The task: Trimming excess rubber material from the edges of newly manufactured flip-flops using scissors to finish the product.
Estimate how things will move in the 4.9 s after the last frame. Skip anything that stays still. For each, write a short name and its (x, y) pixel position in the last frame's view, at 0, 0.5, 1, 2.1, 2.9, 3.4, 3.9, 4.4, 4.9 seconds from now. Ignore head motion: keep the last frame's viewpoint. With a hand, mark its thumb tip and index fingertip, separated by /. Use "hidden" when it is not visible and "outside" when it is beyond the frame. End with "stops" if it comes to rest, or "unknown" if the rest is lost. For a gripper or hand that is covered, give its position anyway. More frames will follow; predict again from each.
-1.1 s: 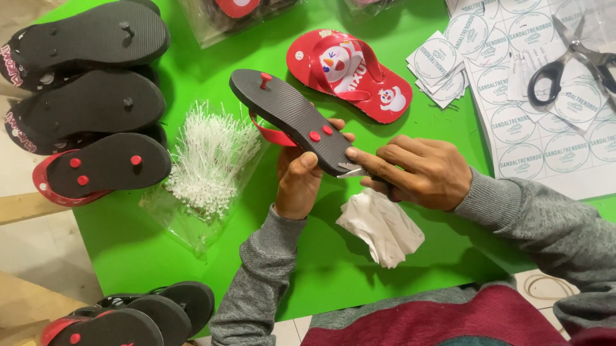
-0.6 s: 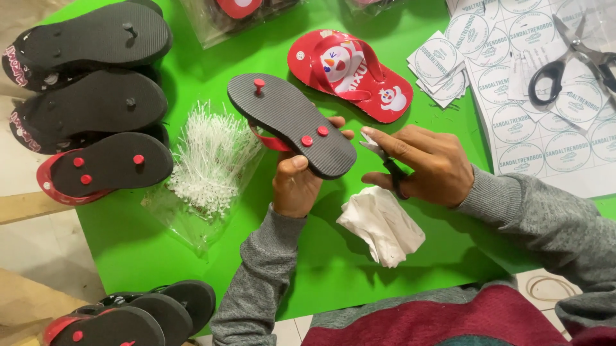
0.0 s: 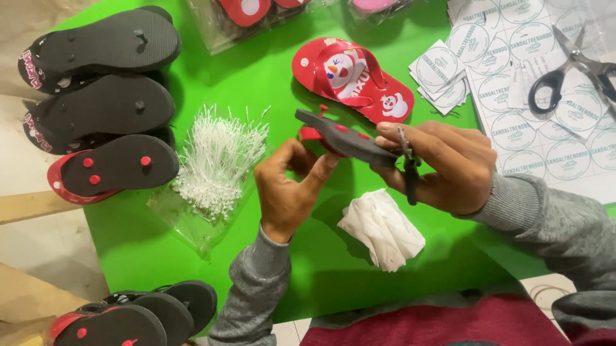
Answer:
red flip-flop with black sole: (345, 140) (323, 147) (324, 137) (326, 141) (328, 141) (313, 137) (303, 133) (297, 130) (294, 126)
small black-handled scissors: (409, 163) (385, 172) (378, 176) (383, 179) (382, 177) (384, 179) (387, 181) (390, 181) (398, 179)
left hand: (333, 156)/(318, 169) (296, 147)/(325, 130) (301, 126)/(322, 127) (304, 127)/(322, 132) (311, 129)/(325, 135) (317, 133)/(328, 137) (323, 141)/(327, 138) (334, 154)/(326, 138) (374, 188)/(346, 110)
right hand: (376, 159)/(379, 128) (357, 205)/(358, 142) (353, 211)/(359, 146) (358, 208)/(357, 147) (358, 208)/(356, 146) (360, 212)/(357, 149) (364, 222)/(358, 152) (370, 222)/(356, 152) (384, 229)/(363, 152)

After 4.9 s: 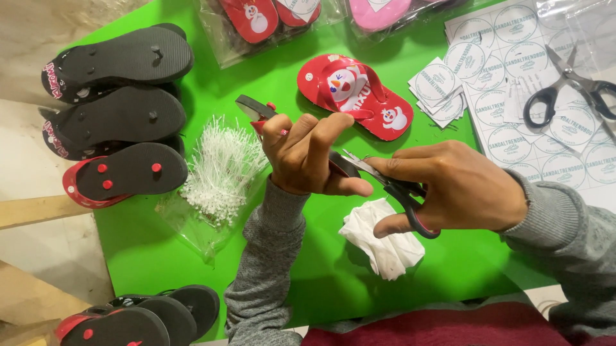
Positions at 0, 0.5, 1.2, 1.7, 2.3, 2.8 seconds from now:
red flip-flop with black sole: (296, 137) (303, 139) (324, 138) (322, 137) (360, 124) (357, 129)
small black-handled scissors: (395, 189) (401, 176) (404, 170) (413, 163) (432, 158) (414, 173)
left hand: (370, 197)/(345, 124) (390, 199)/(355, 104) (359, 144)/(331, 132) (227, 96)/(272, 102) (391, 151)/(329, 78) (371, 151)/(325, 81)
right hand: (381, 237)/(362, 163) (383, 215)/(363, 155) (385, 196)/(379, 151) (387, 183)/(388, 139) (404, 156)/(413, 132) (398, 182)/(401, 148)

